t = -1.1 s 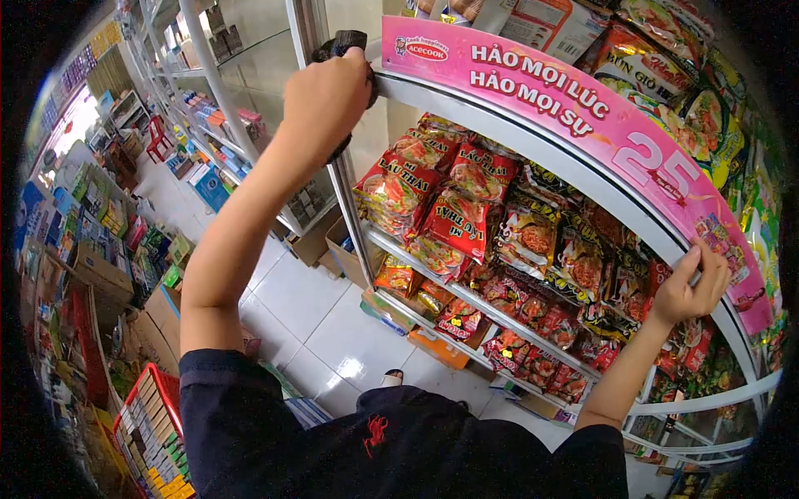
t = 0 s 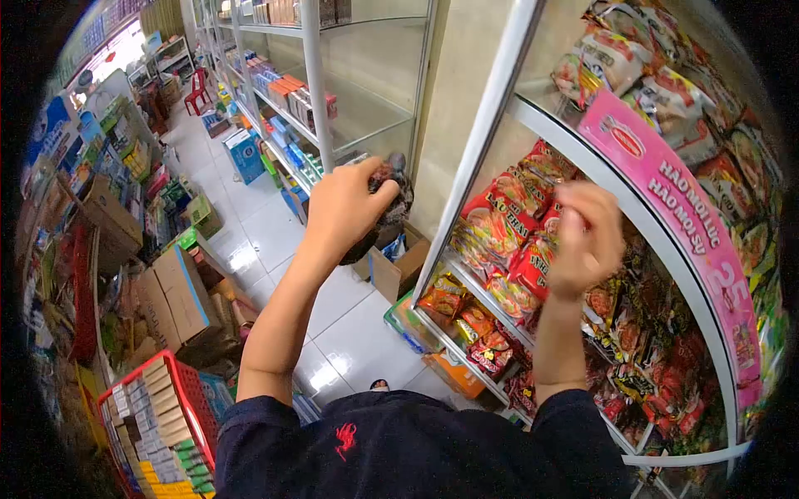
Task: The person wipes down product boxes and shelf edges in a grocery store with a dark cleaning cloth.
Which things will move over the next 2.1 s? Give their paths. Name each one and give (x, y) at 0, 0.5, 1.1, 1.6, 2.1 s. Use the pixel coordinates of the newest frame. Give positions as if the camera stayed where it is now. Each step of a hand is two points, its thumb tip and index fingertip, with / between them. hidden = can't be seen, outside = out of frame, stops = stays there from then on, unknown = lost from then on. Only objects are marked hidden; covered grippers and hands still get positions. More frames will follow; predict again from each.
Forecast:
dark patterned cleaning cloth: (385, 200) (441, 48) outside outside hidden
left hand: (396, 183)/(380, 179) (451, 49)/(433, 41) outside unknown
right hand: (572, 211)/(571, 200) (443, 132)/(447, 105) (449, 142)/(450, 130) (466, 128)/(476, 119) (479, 131)/(492, 117)

